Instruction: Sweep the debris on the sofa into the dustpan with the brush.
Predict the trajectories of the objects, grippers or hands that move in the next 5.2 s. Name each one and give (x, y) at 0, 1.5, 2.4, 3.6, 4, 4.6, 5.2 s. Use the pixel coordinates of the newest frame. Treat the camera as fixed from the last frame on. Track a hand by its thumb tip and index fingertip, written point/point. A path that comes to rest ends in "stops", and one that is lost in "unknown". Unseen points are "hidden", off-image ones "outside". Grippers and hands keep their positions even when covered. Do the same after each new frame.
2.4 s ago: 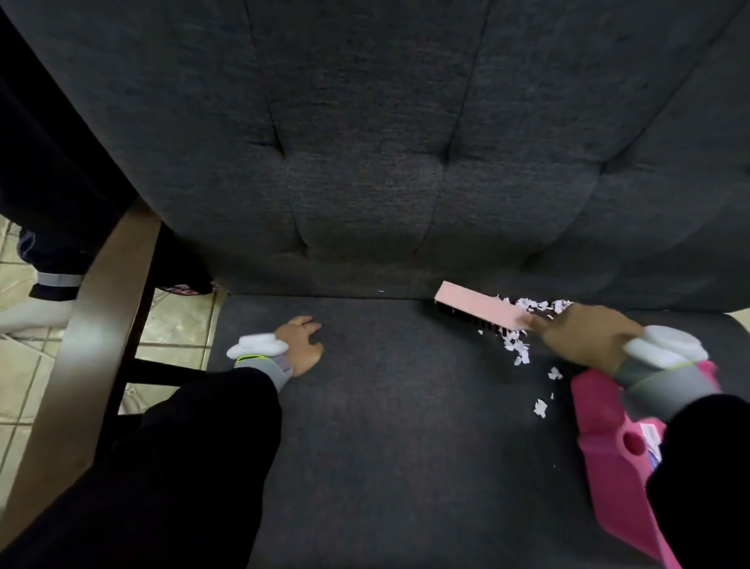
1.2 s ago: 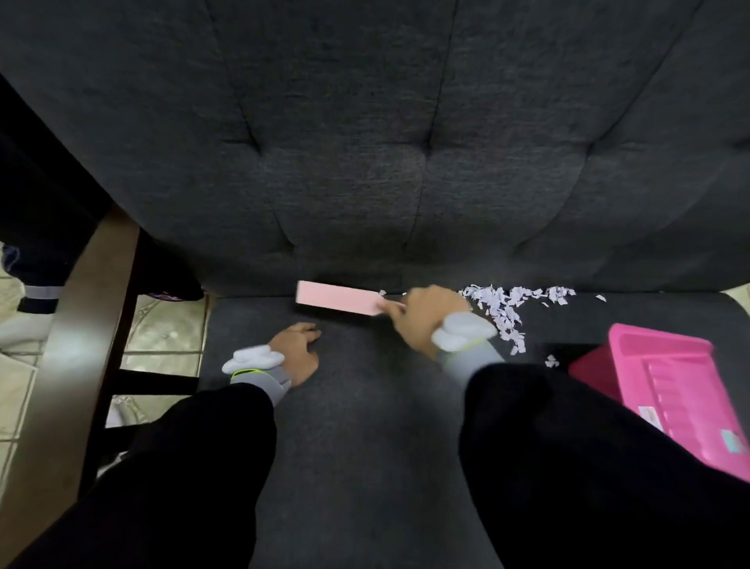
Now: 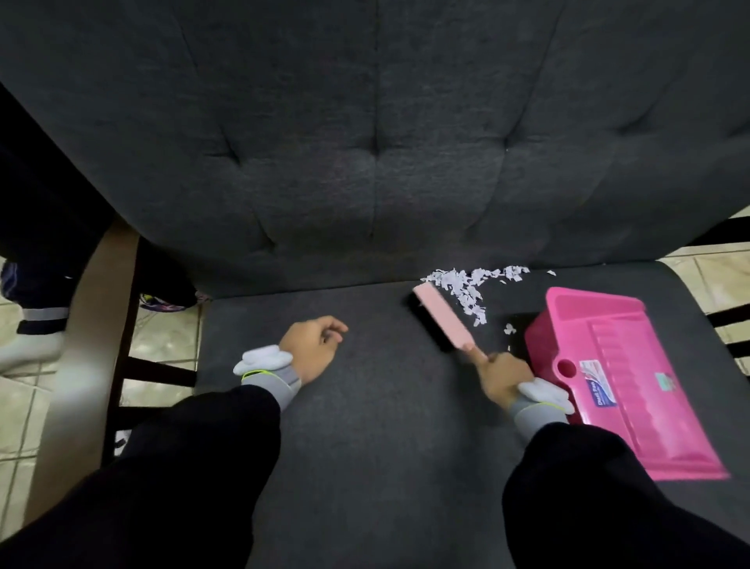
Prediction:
pink hand brush: (455, 332) (577, 285) (643, 298) (520, 380) (556, 382) (475, 340) (476, 326)
pink plastic dustpan: (619, 378) (619, 378) (563, 360) (343, 382) (319, 384) stops
pile of white paper scraps: (466, 286) (466, 286) (466, 286) (466, 286) (466, 286) (466, 286) (497, 278)
left hand: (330, 336)/(347, 330) (490, 340)/(507, 334) (528, 367)/(501, 340) (347, 347)/(323, 315) (441, 356)/(434, 337) (421, 338)/(420, 325) (407, 326)/(411, 315)
right hand: (471, 341)/(482, 373) (597, 307)/(607, 361) (656, 317)/(680, 369) (544, 398)/(575, 440) (581, 383)/(616, 410) (500, 351)/(511, 366) (498, 338)/(510, 354)

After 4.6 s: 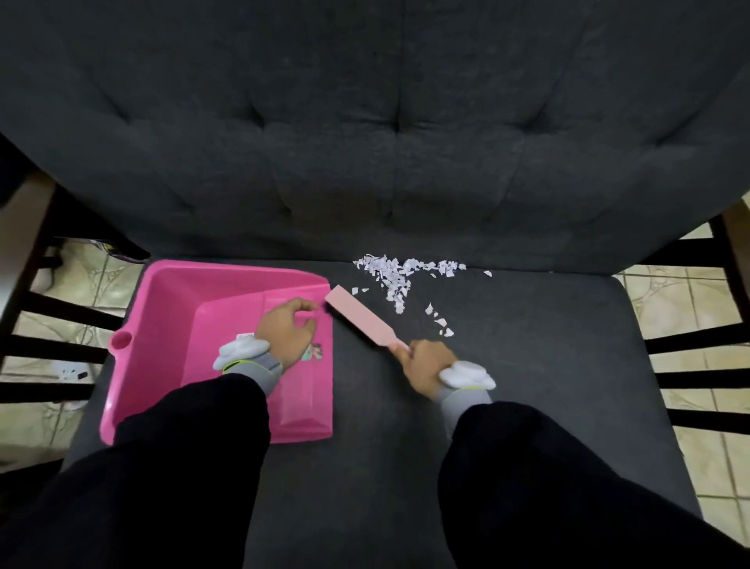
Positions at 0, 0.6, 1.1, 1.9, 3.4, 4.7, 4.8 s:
pink hand brush: (376, 328) (384, 315) (567, 309) (496, 294) (427, 325) (325, 297) (343, 295)
pink plastic dustpan: (225, 352) (225, 352) (225, 352) (225, 352) (225, 352) (248, 347) (253, 339)
pile of white paper scraps: (396, 276) (408, 268) (416, 267) (425, 266) (394, 272) (400, 275) (400, 275)
left hand: (308, 318)/(316, 306) (301, 304)/(311, 295) (369, 282)/(379, 273) (386, 268)/(396, 265) (305, 310)/(316, 300) (151, 334)/(142, 321) (152, 325)/(145, 313)
right hand: (395, 343)/(411, 359) (399, 330)/(415, 348) (570, 324)/(566, 343) (494, 312)/(493, 296) (420, 355)/(435, 325) (331, 333)/(332, 296) (346, 332)/(351, 296)

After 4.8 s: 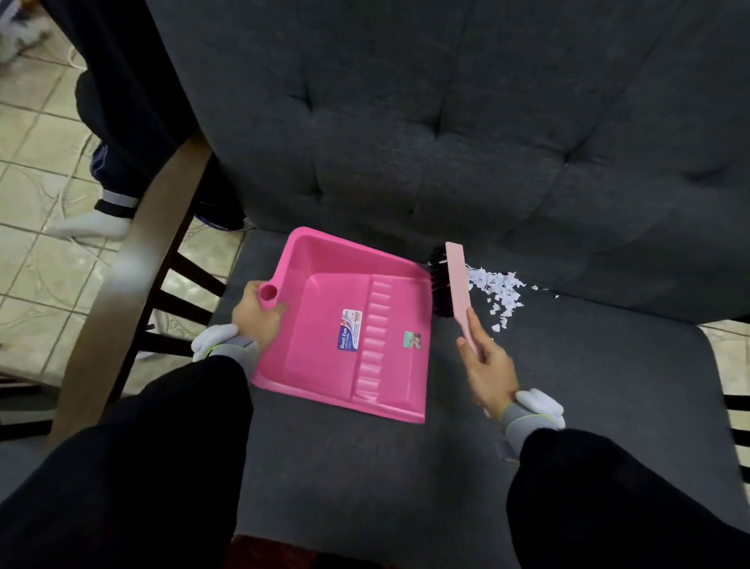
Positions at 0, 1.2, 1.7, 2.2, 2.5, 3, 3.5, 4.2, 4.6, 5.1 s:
pink hand brush: (461, 304) (575, 338) (486, 333) (457, 332) (544, 367) (492, 379) (519, 351) (544, 315) (466, 319) (497, 314)
pink plastic dustpan: (346, 326) (380, 305) (382, 306) (380, 305) (361, 316) (363, 325) (362, 321) (363, 305) stops
pile of white paper scraps: (498, 290) (498, 290) (458, 290) (462, 286) (464, 284) (464, 284) (464, 284) (464, 277) (420, 278) (406, 280)
left hand: (281, 302)/(272, 288) (331, 278)/(321, 263) (329, 280)/(321, 263) (329, 282)/(320, 266) (303, 295)/(294, 277) (306, 303)/(299, 286) (307, 299)/(295, 277) (305, 269)/(290, 258) (307, 276)/(289, 264) (318, 287)/(316, 288)
right hand: (460, 340)/(469, 306) (561, 364)/(577, 340) (492, 373)/(497, 337) (459, 370)/(468, 335) (536, 406)/(554, 377) (470, 420)/(496, 386) (510, 392)/(526, 358) (534, 338)/(543, 321) (483, 361)/(485, 324) (487, 343)/(500, 317)

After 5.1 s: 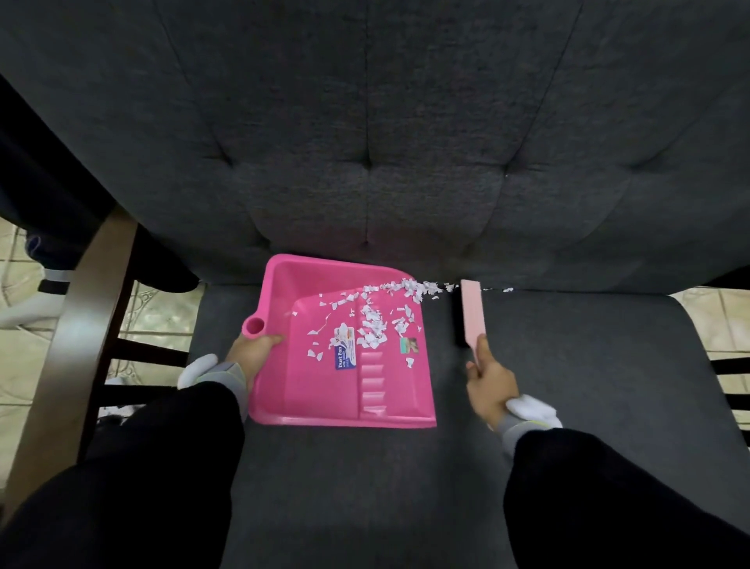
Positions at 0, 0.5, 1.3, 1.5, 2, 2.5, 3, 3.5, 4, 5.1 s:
pink hand brush: (475, 330) (510, 338) (446, 321) (391, 334) (390, 336) (472, 334) (477, 323) (487, 304) (433, 321) (397, 340)
pink plastic dustpan: (341, 344) (338, 347) (321, 342) (320, 342) (317, 342) (317, 341) (316, 342) (304, 340) stops
pile of white paper scraps: (375, 314) (373, 315) (353, 313) (345, 311) (337, 312) (340, 311) (342, 311) (332, 310) (331, 311) (328, 316)
left hand: (285, 339)/(283, 340) (275, 352)/(275, 343) (259, 338)/(251, 332) (257, 337)/(252, 333) (258, 338)/(255, 334) (258, 340)/(256, 335) (256, 342)/(256, 337) (244, 334)/(234, 327) (243, 336)/(234, 330) (243, 344)/(238, 341)
right hand: (470, 363)/(479, 332) (510, 375)/(520, 344) (441, 352)/(449, 323) (406, 369)/(403, 332) (400, 377)/(400, 338) (467, 370)/(476, 337) (477, 353)/(486, 327) (467, 334)/(469, 316) (432, 351)/(433, 320) (406, 383)/(410, 338)

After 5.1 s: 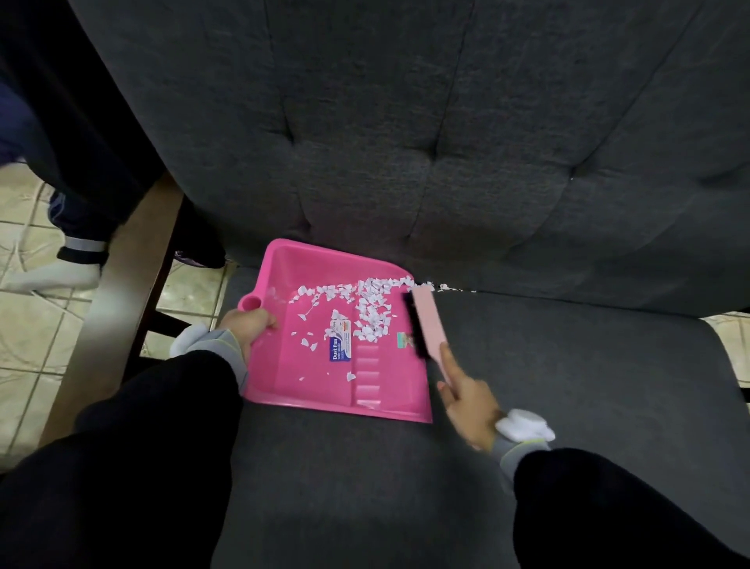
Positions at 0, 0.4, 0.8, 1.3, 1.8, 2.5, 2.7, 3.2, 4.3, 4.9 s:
pink hand brush: (434, 338) (481, 321) (483, 310) (455, 323) (432, 336) (449, 343) (494, 356) (500, 387) (386, 279) (507, 305)
pink plastic dustpan: (336, 333) (337, 333) (325, 332) (324, 332) (324, 334) (344, 369) (376, 397) (423, 434) (419, 438) (419, 438)
pile of white paper scraps: (368, 306) (369, 305) (356, 306) (357, 305) (357, 305) (379, 329) (408, 351) (439, 390) stops
left hand: (276, 328)/(272, 324) (274, 330)/(269, 322) (260, 324)/(255, 321) (260, 326)/(257, 323) (258, 340)/(258, 332) (272, 381)/(276, 367) (299, 408)/(304, 389) (365, 448)/(359, 421) (340, 285)/(343, 288) (361, 288)/(370, 297)
right hand: (441, 382)/(446, 337) (477, 355)/(489, 324) (457, 343)/(469, 328) (474, 357)/(468, 319) (437, 378)/(442, 337) (454, 394)/(459, 346) (495, 411)/(501, 362) (506, 440)/(493, 430) (404, 279)/(420, 287) (520, 303)/(551, 317)

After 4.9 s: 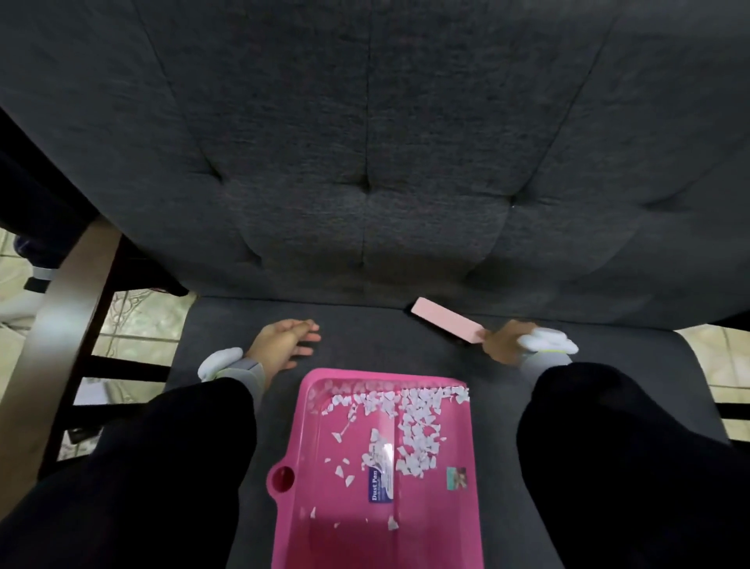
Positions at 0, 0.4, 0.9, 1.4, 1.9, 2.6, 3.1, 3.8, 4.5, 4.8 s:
pink hand brush: (468, 330) (534, 348) (415, 315) (549, 344) (503, 356) (520, 339) (557, 326) (663, 366) (536, 383) (495, 387)
left hand: (312, 320)/(321, 330) (338, 310)/(348, 318) (335, 308)/(343, 319) (340, 309)/(348, 321) (341, 317)/(349, 329) (412, 302)/(422, 313) (438, 327)/(449, 337) (411, 324)/(424, 330) (348, 375)/(348, 362) (332, 415)/(312, 383)
right hand: (478, 328)/(513, 340) (545, 347)/(580, 373) (431, 314)/(456, 321) (562, 345)/(595, 370) (520, 363)/(542, 392) (535, 336)/(554, 363) (579, 327)/(602, 335) (683, 374)/(698, 408) (553, 398)/(561, 446) (514, 400)/(533, 451)

